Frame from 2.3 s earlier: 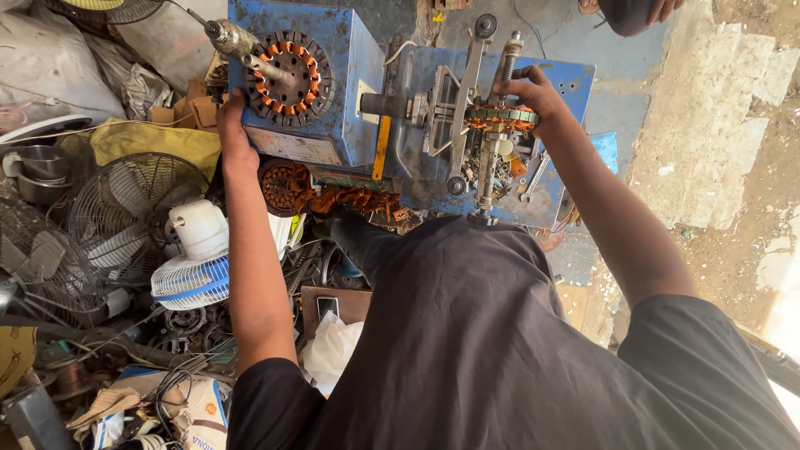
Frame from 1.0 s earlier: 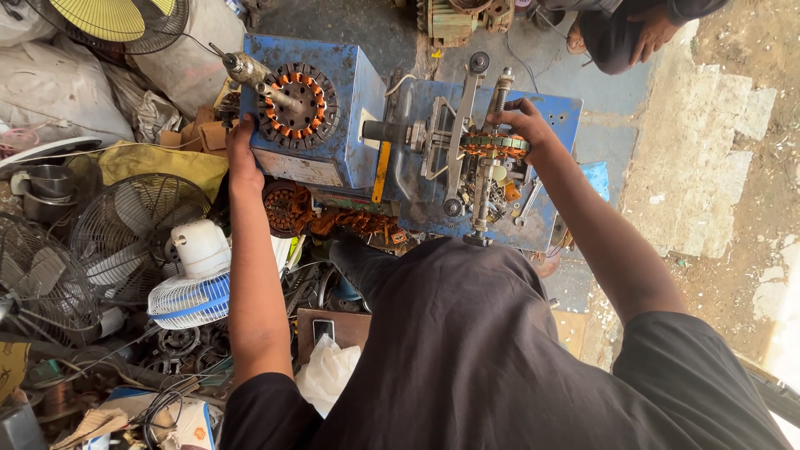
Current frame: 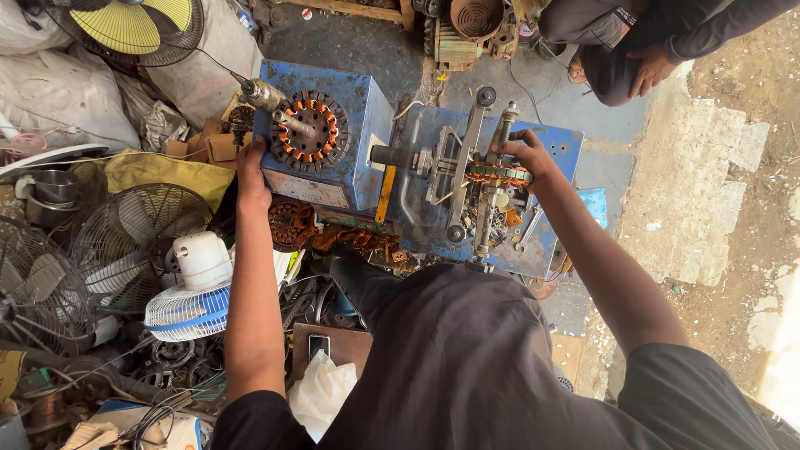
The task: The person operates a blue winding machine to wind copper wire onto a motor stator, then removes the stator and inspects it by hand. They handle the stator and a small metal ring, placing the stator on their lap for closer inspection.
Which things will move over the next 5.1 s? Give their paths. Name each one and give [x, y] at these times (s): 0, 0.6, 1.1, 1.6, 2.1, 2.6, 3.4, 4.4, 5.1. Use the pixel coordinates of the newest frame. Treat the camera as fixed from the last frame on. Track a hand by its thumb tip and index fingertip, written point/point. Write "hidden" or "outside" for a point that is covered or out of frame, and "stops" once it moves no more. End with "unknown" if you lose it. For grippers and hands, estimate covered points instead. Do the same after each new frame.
green-rimmed stator with copper windings: [498, 175] [497, 175] [503, 165] [506, 178] [526, 172] [519, 176] [524, 166] [523, 168] [519, 179]
left hand: [259, 139]/[271, 142] [258, 139]/[266, 139] [280, 154]/[263, 149] [552, 166]/[556, 143] [537, 144]/[530, 141] [493, 200]/[484, 192] [509, 143]/[508, 138] [512, 140]/[516, 133] [513, 125]/[511, 127]
right hand: [497, 149]/[507, 137] [496, 148]/[505, 135] [514, 181]/[538, 146] [498, 176]/[518, 162] [511, 178]/[535, 160] [525, 171]/[541, 153] [512, 192]/[522, 167] [436, 224]/[432, 185] [549, 191]/[551, 168]

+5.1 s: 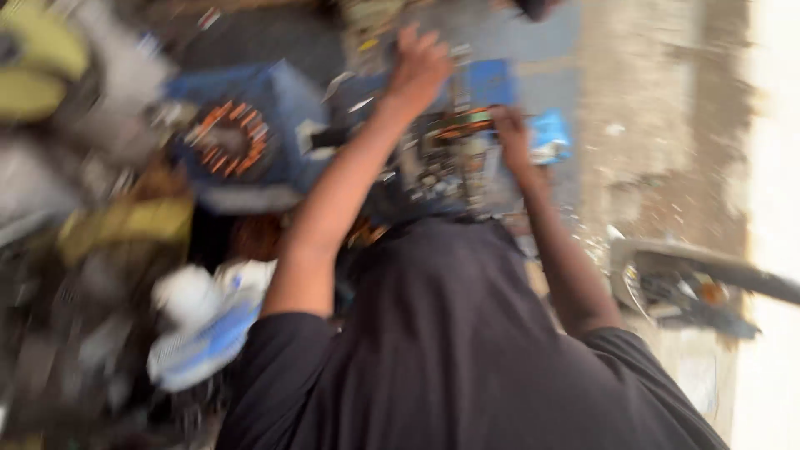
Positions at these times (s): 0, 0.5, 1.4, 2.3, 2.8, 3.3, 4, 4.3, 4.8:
green-rimmed stator with copper windings: [465, 122] [470, 115] [451, 115] [449, 111] [446, 115] [446, 115] [445, 121] [462, 113] [451, 122]
left hand: [441, 69]/[441, 72] [444, 47]/[445, 53] [440, 42]/[441, 40] [447, 37]/[445, 34] [448, 36]/[448, 36] [450, 42]/[446, 40] [452, 40]/[451, 25] [136, 152]/[98, 146] [181, 182]/[181, 181]
right hand: [497, 126]/[493, 102] [479, 125]/[492, 109] [462, 109]/[461, 101] [458, 106]/[458, 101] [458, 109]/[452, 105] [452, 114]/[445, 111] [457, 114]/[449, 107] [504, 58]/[498, 62] [477, 66]/[472, 81]

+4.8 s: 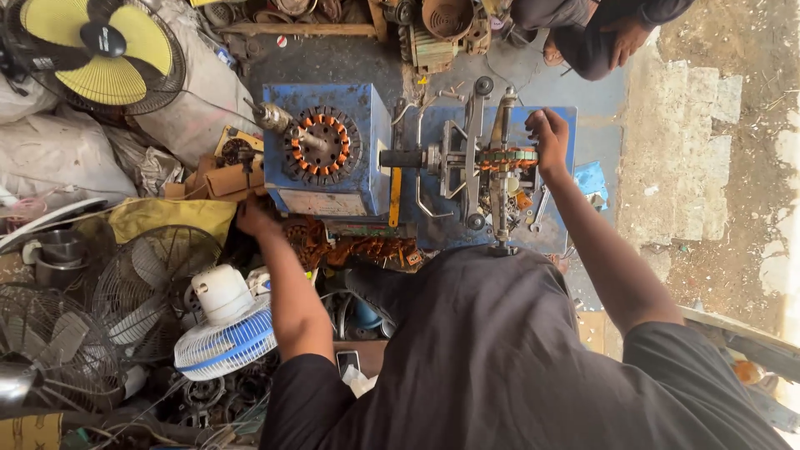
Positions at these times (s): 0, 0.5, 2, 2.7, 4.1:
left hand: [249, 186]/[249, 185] [377, 231]/[369, 231] [408, 221]/[418, 213] [353, 237]/[349, 242] [281, 162]/[281, 156]
right hand: [539, 111]/[531, 124] [529, 112]/[518, 127] [510, 123]/[508, 125] [512, 123]/[510, 125] [513, 130]/[508, 124]

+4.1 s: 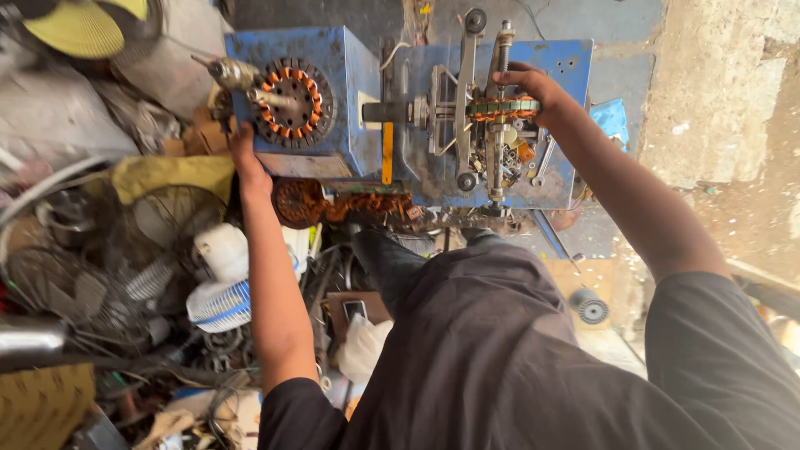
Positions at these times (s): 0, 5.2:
green-rimmed stator with copper windings: [505, 109] [557, 160]
right hand: [496, 78]/[494, 68] [550, 136]/[545, 127]

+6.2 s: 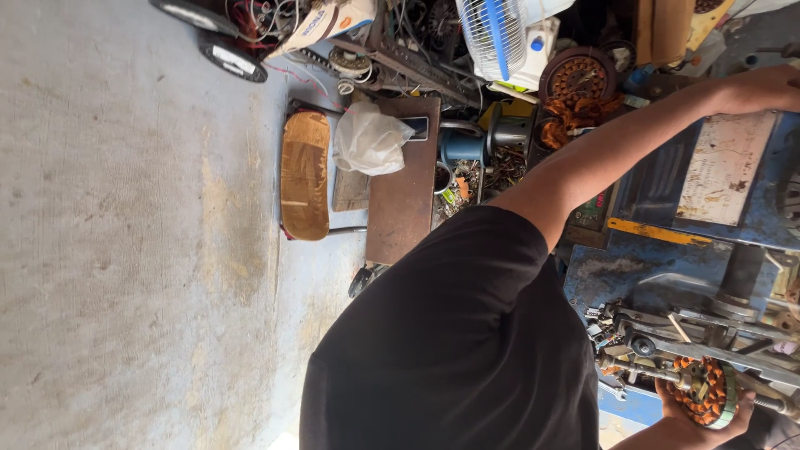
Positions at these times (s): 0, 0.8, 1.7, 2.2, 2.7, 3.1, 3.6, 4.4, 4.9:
green-rimmed stator with copper windings: [702, 391] outside outside outside outside stops
right hand: [752, 399]/[736, 373] outside outside outside outside outside outside outside outside

